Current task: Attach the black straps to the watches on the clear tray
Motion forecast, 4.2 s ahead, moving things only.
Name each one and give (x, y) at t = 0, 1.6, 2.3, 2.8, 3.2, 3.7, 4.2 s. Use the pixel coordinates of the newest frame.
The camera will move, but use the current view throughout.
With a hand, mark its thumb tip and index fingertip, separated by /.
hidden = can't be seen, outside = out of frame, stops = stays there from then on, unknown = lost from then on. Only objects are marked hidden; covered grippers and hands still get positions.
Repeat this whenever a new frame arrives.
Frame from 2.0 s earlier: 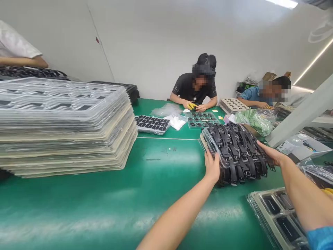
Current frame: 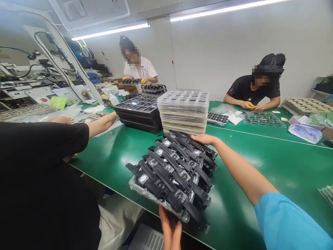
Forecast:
stack of trays of black watches: (172, 182) (149, 154) stops
clear tray of black watches: (173, 172) (276, 203) (277, 206) (261, 199) stops
black smartwatch with strap: hidden (239, 225) (249, 224) (243, 220) (245, 221) (258, 199) (215, 184)
black smartwatch with strap: hidden (282, 243) (276, 235) (266, 230) stops
left hand: (178, 219)/(161, 207) (222, 223)/(212, 194) (246, 227)/(235, 228) (232, 222)/(225, 222) (236, 207)/(236, 208) (266, 208)/(269, 205) (219, 172)/(219, 177)

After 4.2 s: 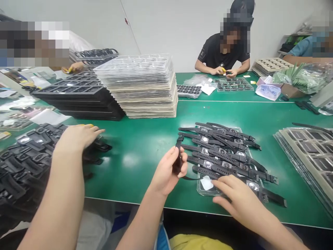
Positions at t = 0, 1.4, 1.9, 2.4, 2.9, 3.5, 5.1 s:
black smartwatch with strap: (178, 160) (205, 150) (209, 155) (208, 154) (208, 153) (209, 153) (220, 152)
left hand: (180, 147)/(182, 152) (200, 130)/(212, 127) (201, 133)/(215, 133) (200, 134)/(215, 133) (200, 134)/(215, 133) (211, 141)/(215, 134) (226, 162)/(219, 151)
right hand: (215, 197)/(211, 186) (219, 147)/(215, 144) (218, 152)/(214, 154) (214, 151)/(211, 150) (214, 151)/(211, 150) (222, 145)/(222, 144) (222, 146)/(225, 144)

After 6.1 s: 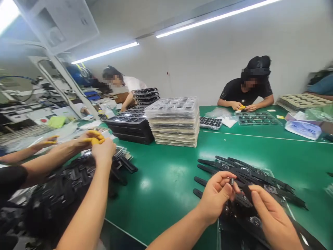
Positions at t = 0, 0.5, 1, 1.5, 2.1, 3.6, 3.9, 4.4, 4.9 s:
black smartwatch with strap: (237, 186) (243, 194) (246, 198) (249, 202) (256, 224) (235, 196) (242, 198) (242, 194) (248, 197)
left hand: (235, 188)/(236, 180) (247, 200)/(248, 191) (252, 206)/(253, 197) (252, 206)/(255, 217) (255, 207)/(264, 225) (232, 183)/(230, 180) (242, 203)/(242, 182) (244, 200)/(247, 194) (242, 200)/(246, 192)

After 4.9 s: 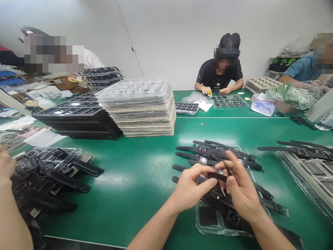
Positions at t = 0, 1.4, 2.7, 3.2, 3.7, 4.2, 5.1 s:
black smartwatch with strap: (220, 178) (217, 181) (218, 182) (218, 199) (208, 219) (209, 214) (209, 214)
black smartwatch with strap: (233, 217) (233, 217) (233, 217) (233, 217) (233, 218) (233, 218) (214, 181)
left hand: (215, 181)/(218, 173) (218, 187)/(216, 176) (210, 178)/(217, 178) (204, 187)/(214, 189) (198, 180)/(203, 181) (201, 179)/(206, 180) (196, 168)/(210, 170)
right hand: (226, 176)/(220, 159) (222, 180)/(217, 179) (211, 183)/(206, 169) (214, 190)/(211, 186) (204, 217)/(198, 221) (232, 217)/(239, 219) (230, 183)/(217, 190)

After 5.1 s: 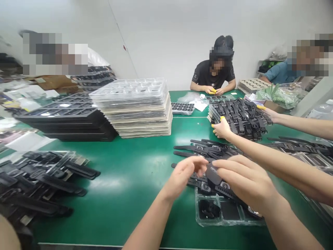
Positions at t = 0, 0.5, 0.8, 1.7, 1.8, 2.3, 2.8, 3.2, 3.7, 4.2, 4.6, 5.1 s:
black smartwatch with strap: (213, 174) (185, 157) (210, 163) (222, 164) (218, 162) (209, 166) (211, 166) (210, 167) (218, 175) (216, 173) (220, 187) (221, 189)
left hand: (196, 164)/(208, 165) (184, 154)/(187, 151) (202, 163)/(206, 170) (211, 174)/(208, 163) (208, 168)/(205, 160) (203, 167)/(210, 162) (210, 169)/(214, 161) (210, 170)/(218, 170) (220, 176)/(225, 181) (214, 169)/(215, 185) (218, 173)/(225, 186) (219, 176)/(228, 189)
right hand: (227, 175)/(216, 181) (199, 193)/(195, 181) (220, 155)/(216, 157) (213, 159)/(215, 161) (216, 166)/(212, 156) (214, 162)/(209, 176) (213, 161)/(205, 172) (210, 166)/(200, 159) (214, 168)/(216, 178) (214, 164)/(217, 176) (223, 153)/(221, 161) (223, 153)/(221, 159)

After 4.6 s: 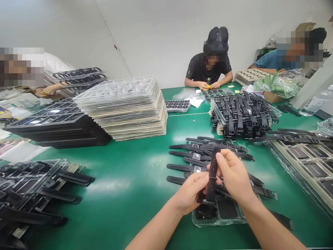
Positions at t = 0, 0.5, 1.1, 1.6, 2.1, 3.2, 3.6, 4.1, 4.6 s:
black smartwatch with strap: (211, 191) (211, 194) (204, 170) (205, 169) (196, 169) (203, 171) (209, 174) (209, 171) (202, 169)
left hand: (211, 175)/(219, 187) (211, 178)/(223, 190) (201, 172)/(206, 163) (199, 176)/(208, 169) (193, 164)/(191, 160) (205, 175)/(208, 164) (207, 181)/(209, 170) (205, 179)/(208, 169) (202, 175)/(202, 162)
right hand: (215, 153)/(214, 161) (216, 152)/(214, 158) (206, 159)/(207, 170) (207, 158)/(207, 167) (201, 174)/(198, 160) (205, 166)/(199, 169) (213, 165)/(206, 162) (218, 164)/(214, 170) (206, 170)/(204, 170)

